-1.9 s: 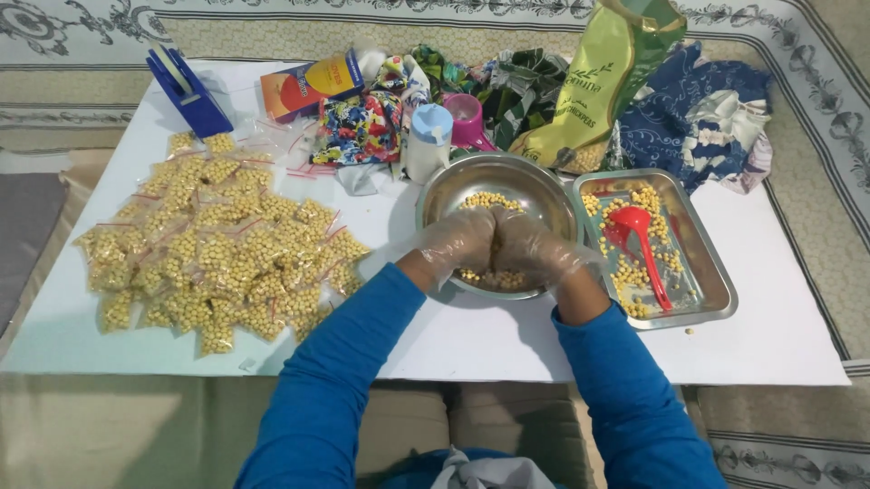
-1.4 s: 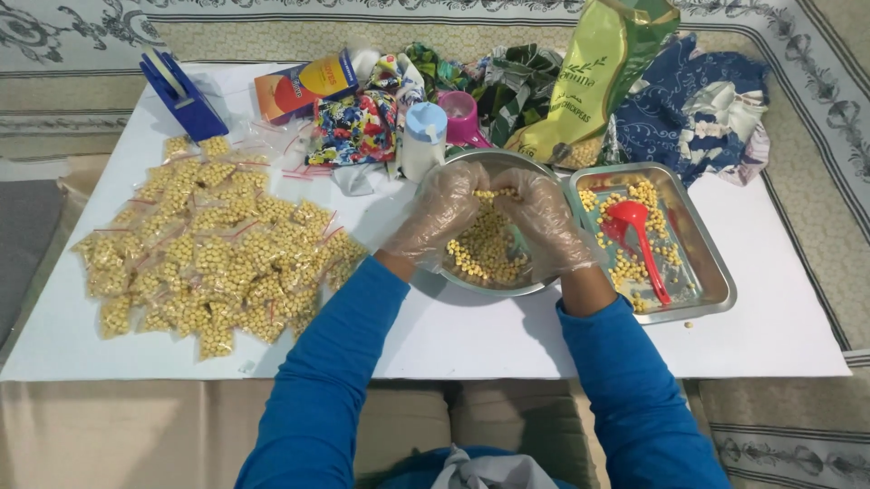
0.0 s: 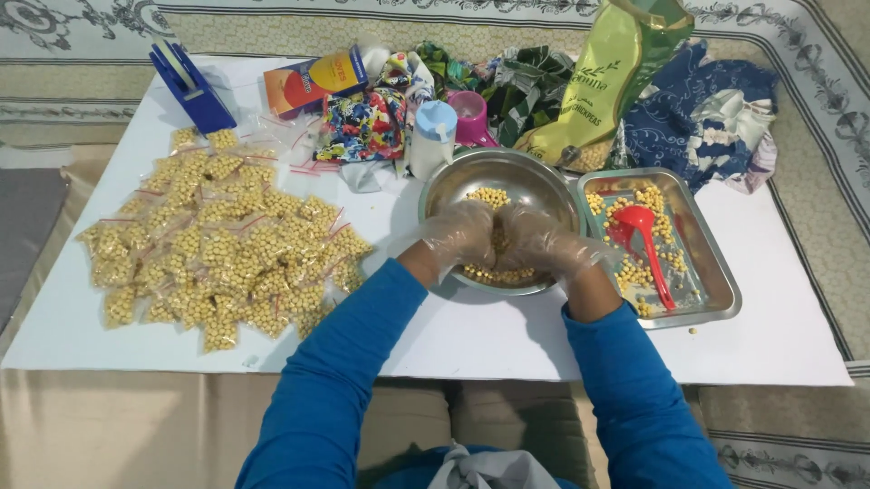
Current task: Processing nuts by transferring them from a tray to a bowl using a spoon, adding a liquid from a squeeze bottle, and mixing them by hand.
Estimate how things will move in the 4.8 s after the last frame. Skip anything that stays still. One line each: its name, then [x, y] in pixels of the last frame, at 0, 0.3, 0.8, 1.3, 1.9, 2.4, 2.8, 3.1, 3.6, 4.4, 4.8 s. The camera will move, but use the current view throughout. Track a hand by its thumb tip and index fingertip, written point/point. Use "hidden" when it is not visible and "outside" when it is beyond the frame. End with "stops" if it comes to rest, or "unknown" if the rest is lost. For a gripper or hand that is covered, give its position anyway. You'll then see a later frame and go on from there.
left hand: [487, 256]/[478, 244] [497, 209]/[495, 209] [485, 227]/[489, 209] [477, 228]/[490, 222] [492, 214]/[490, 197] [484, 210]/[494, 211] [495, 182]/[491, 174] [483, 216]/[480, 196] [480, 252]/[489, 238] [483, 249]/[476, 237] [475, 211]/[475, 205]
right hand: [490, 260]/[488, 216] [491, 218]/[486, 194] [493, 234]/[500, 212] [482, 246]/[466, 224] [506, 247]/[506, 205] [500, 218]/[494, 206] [516, 183]/[507, 165] [483, 223]/[488, 184] [495, 218]/[495, 206] [483, 260]/[499, 200] [501, 228]/[502, 211]

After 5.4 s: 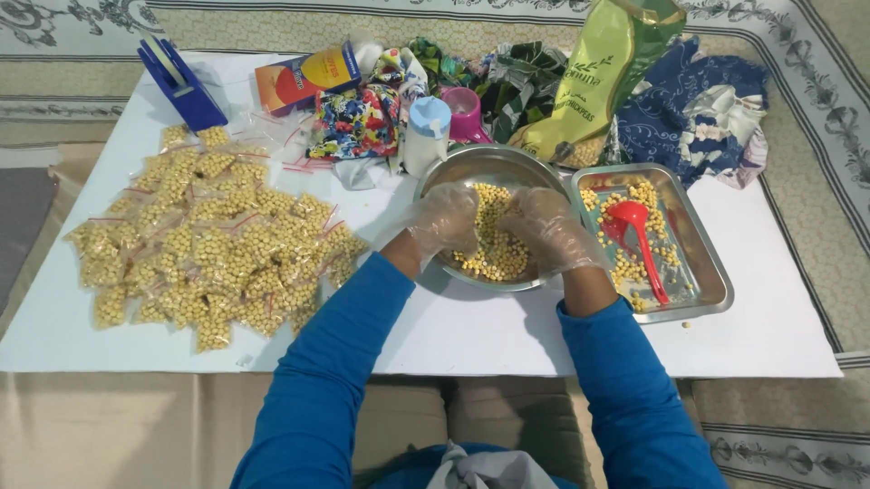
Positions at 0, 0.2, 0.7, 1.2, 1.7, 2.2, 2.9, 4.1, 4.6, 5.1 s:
small clear zip bag: hidden hidden hidden hidden hidden hidden hidden [299, 159] [304, 152] [318, 142]
left hand: [465, 209]/[473, 207] [480, 236]/[477, 224] [483, 195]/[495, 179] [478, 248]/[482, 226] [487, 199]/[489, 186] [475, 185]/[484, 187] [292, 171]/[292, 161] [295, 160]/[293, 160] [297, 150]/[292, 153] [317, 148]/[327, 143]
right hand: [502, 221]/[507, 207] [476, 229]/[478, 219] [504, 193]/[495, 181] [482, 247]/[480, 220] [502, 196]/[489, 183] [507, 187]/[497, 182] [458, 172]/[452, 162] [305, 184]/[298, 165] [327, 172]/[319, 144] [345, 142]/[344, 123]

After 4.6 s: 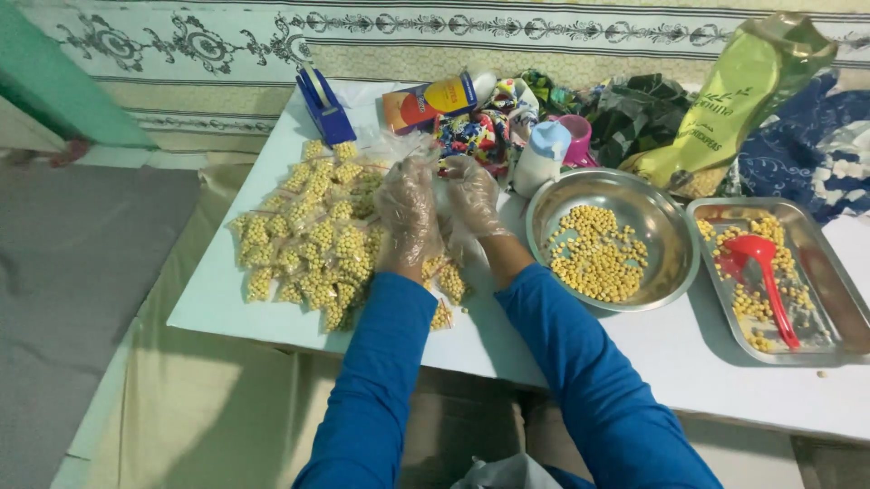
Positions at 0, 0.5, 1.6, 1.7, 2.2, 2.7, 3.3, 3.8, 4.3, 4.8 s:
small clear zip bag: [432, 166] [467, 155] [619, 208] [621, 207] [624, 216] [621, 219] stops
left hand: [425, 164]/[421, 167] [473, 159]/[478, 156] [640, 208]/[611, 193] [641, 210]/[611, 199] [643, 207]/[620, 207] [637, 211]/[625, 205] [626, 251]/[641, 197] [619, 244]/[630, 208] [621, 241]/[620, 221] [624, 240]/[619, 230]
right hand: [450, 185]/[446, 160] [487, 157]/[487, 140] [618, 204]/[613, 197] [624, 202]/[615, 197] [630, 208]/[622, 205] [620, 217]/[612, 211] [635, 215]/[627, 215] [625, 221]/[623, 220] [628, 224]/[624, 217] [611, 229]/[621, 217]

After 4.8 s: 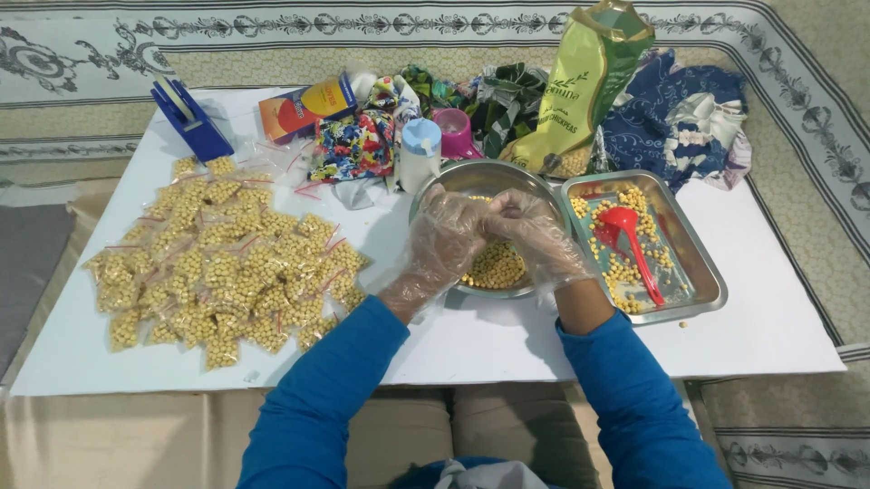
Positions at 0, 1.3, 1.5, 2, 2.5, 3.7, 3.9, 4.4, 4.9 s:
left hand: [489, 227]/[480, 220] [478, 211]/[471, 200] [484, 218]/[471, 198] [488, 238]/[482, 215] [481, 238]/[482, 212] [481, 232]/[474, 209] [479, 239]/[476, 212] [475, 240]/[478, 215] [484, 226]/[481, 190]
right hand: [472, 219]/[481, 207] [475, 273]/[474, 245] [485, 261]/[481, 248] [488, 213]/[488, 202] [477, 217]/[471, 203] [485, 258]/[487, 246] [491, 224]/[484, 213] [471, 214]/[468, 195] [473, 226]/[472, 221]

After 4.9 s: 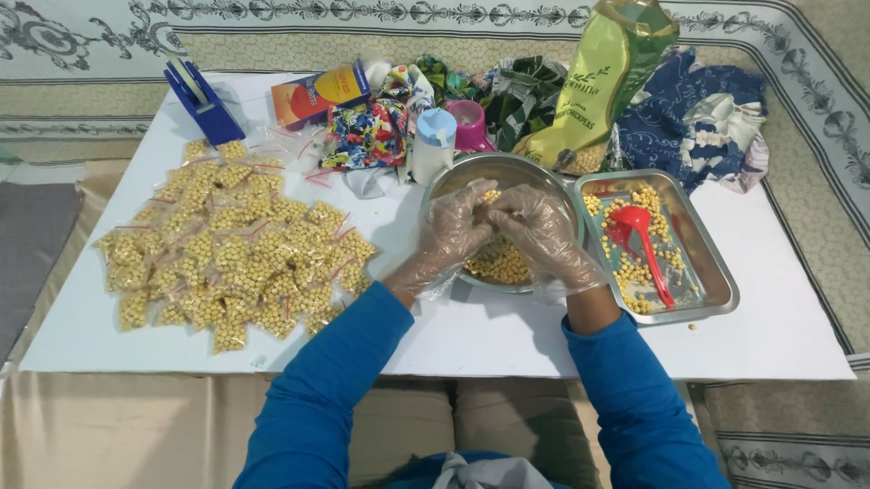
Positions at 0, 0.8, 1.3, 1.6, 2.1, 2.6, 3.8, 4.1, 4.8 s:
left hand: [497, 217]/[494, 181] [488, 216]/[490, 183] [482, 212]/[482, 187] [483, 204]/[482, 185] [486, 209]/[485, 196] [485, 228]/[492, 208] [492, 218]/[489, 203] [487, 226]/[487, 204] [489, 222]/[495, 198]
right hand: [486, 217]/[485, 212] [490, 208]/[484, 199] [489, 205]/[482, 194] [517, 204]/[516, 192] [500, 264]/[492, 247] [483, 212]/[483, 194] [493, 245]/[487, 236] [498, 208]/[491, 192] [499, 206]/[495, 201]

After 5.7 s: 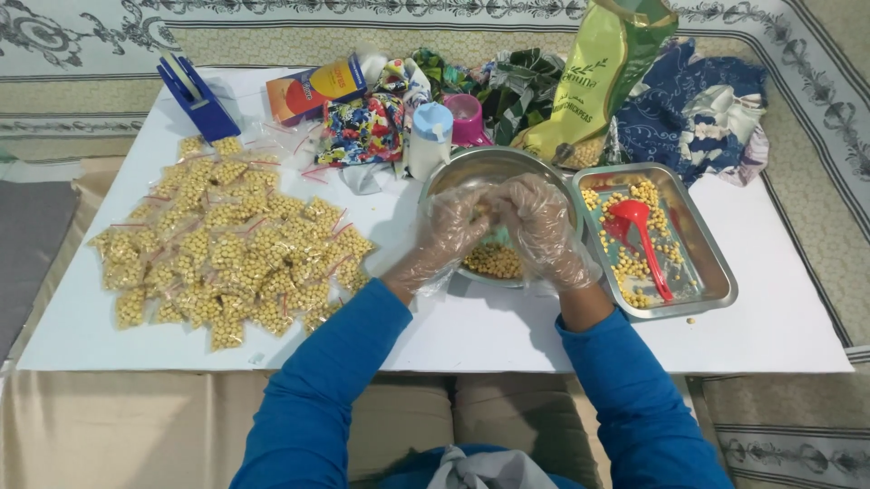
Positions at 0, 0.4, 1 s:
right hand: [498, 196]/[494, 200] [486, 203]/[482, 197] [486, 258]/[488, 231]

